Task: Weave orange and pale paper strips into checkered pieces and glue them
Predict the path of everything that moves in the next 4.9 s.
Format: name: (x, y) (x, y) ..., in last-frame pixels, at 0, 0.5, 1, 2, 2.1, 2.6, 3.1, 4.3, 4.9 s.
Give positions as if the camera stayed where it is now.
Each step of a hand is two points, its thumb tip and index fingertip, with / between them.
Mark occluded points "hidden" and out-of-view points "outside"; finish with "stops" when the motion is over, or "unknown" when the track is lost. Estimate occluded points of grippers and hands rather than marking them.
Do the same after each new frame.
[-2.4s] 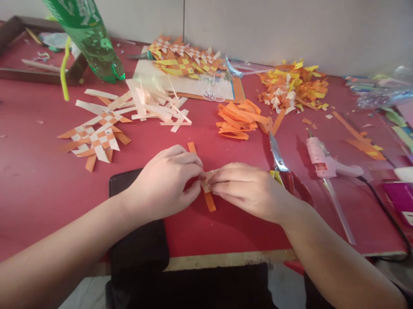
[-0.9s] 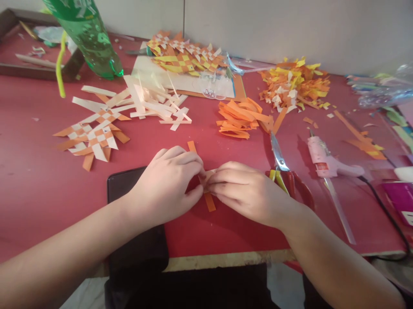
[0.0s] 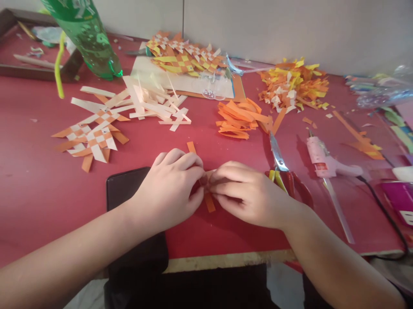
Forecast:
orange and pale paper weave: (207, 181) (209, 181) (210, 180) (209, 177) (219, 181) (217, 190) (216, 187) (221, 191) (214, 181)
left hand: (197, 183)/(197, 186) (199, 183)/(198, 185) (201, 183)/(198, 185) (194, 173)/(211, 162) (207, 178)/(215, 163) (221, 180)/(216, 166) (216, 182)/(212, 169) (221, 180)/(215, 185) (211, 169)/(208, 178)
right hand: (218, 191)/(207, 196) (221, 178)/(224, 184) (221, 179)/(227, 188) (221, 185)/(214, 187) (228, 180)/(221, 181) (230, 175)/(222, 157) (226, 167)/(230, 156) (224, 177)/(226, 157) (223, 176)/(234, 157)

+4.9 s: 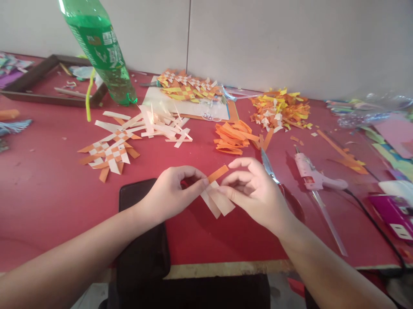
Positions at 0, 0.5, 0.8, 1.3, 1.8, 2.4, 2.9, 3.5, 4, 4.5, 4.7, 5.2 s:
left hand: (209, 180)/(207, 189) (208, 181)/(207, 189) (211, 180)/(209, 186) (215, 198)/(199, 210) (219, 240)/(215, 203) (216, 240)/(215, 201) (215, 238)/(213, 202) (217, 235)/(214, 202) (213, 235)/(212, 202) stops
right hand: (219, 187)/(229, 171) (221, 190)/(223, 185) (219, 190)/(220, 184) (222, 177)/(223, 170) (222, 175)/(218, 180) (226, 184)/(229, 179) (227, 188)/(232, 178) (238, 193)/(227, 180) (239, 198)/(220, 178) (238, 201)/(217, 178) (236, 202)/(214, 182) (235, 199)/(215, 185)

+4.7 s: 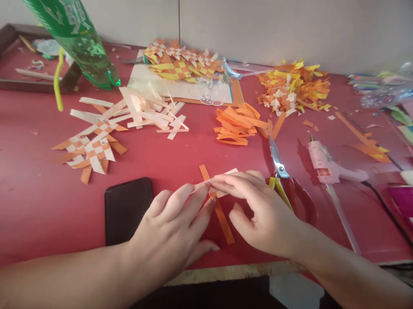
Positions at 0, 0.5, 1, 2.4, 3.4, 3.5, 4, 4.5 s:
orange and pale paper weave: (213, 191) (213, 190) (213, 184) stops
left hand: (215, 239)/(211, 200) (214, 239)/(210, 202) (216, 237)/(212, 196) (218, 238)/(214, 196) (217, 237)/(216, 194) (217, 241)/(217, 200) (221, 241)/(213, 192) (223, 243)/(213, 194)
right hand: (239, 202)/(214, 181) (238, 198)/(215, 183) (229, 176)/(237, 176) (226, 187)/(227, 179) (232, 191)/(219, 192) (232, 191)/(219, 192) (231, 194)/(219, 197) (232, 192)/(221, 195)

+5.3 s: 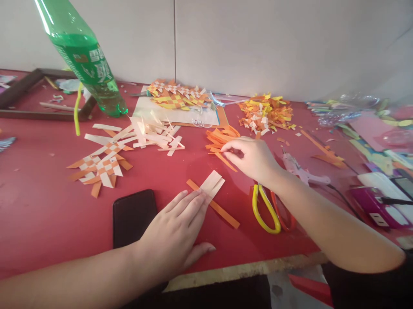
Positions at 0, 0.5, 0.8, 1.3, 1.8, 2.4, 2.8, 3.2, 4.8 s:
orange paper strip: (224, 160) (219, 176) (223, 197) (220, 204) stops
right hand: (226, 152)/(221, 153) (219, 176)/(219, 177) (217, 188)/(216, 192) (216, 194)/(215, 197) (215, 195)/(204, 193) (218, 196)/(206, 193) (216, 196)/(206, 192) (216, 195)/(206, 191) (217, 194)/(203, 190)

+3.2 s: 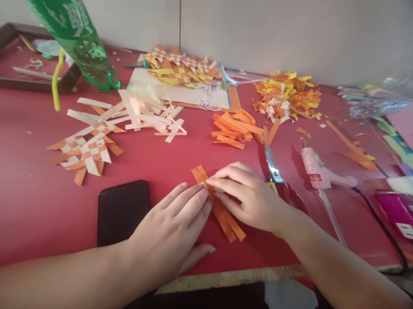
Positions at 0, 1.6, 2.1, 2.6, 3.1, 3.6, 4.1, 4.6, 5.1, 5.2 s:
pink hot glue gun: (318, 173) (318, 173) (318, 173) (322, 188) (258, 184) (258, 184) (251, 180) (287, 176) (314, 172) (314, 172)
right hand: (219, 192)/(208, 185) (221, 191)/(205, 185) (338, 180)/(327, 167) (313, 191)/(298, 193) (266, 192)/(280, 195) (266, 190)/(279, 193) (261, 182)/(275, 188) unknown

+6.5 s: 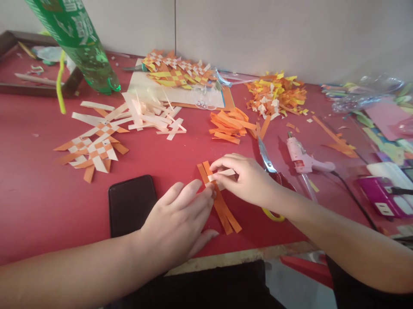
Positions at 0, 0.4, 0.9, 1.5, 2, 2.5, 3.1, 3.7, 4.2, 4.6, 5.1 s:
left hand: (216, 228)/(211, 198) (216, 229)/(213, 198) (216, 228)/(213, 197) (218, 228)/(215, 194) (213, 212)/(209, 191) (214, 208)/(209, 187) (214, 211)/(207, 186) (214, 211)/(207, 184) (213, 211)/(210, 187) (211, 211)/(208, 189) (211, 209)/(212, 183)
right hand: (216, 174)/(213, 173) (216, 174)/(206, 177) (212, 175)/(206, 174) (214, 177)/(206, 174) (219, 182)/(206, 173) stops

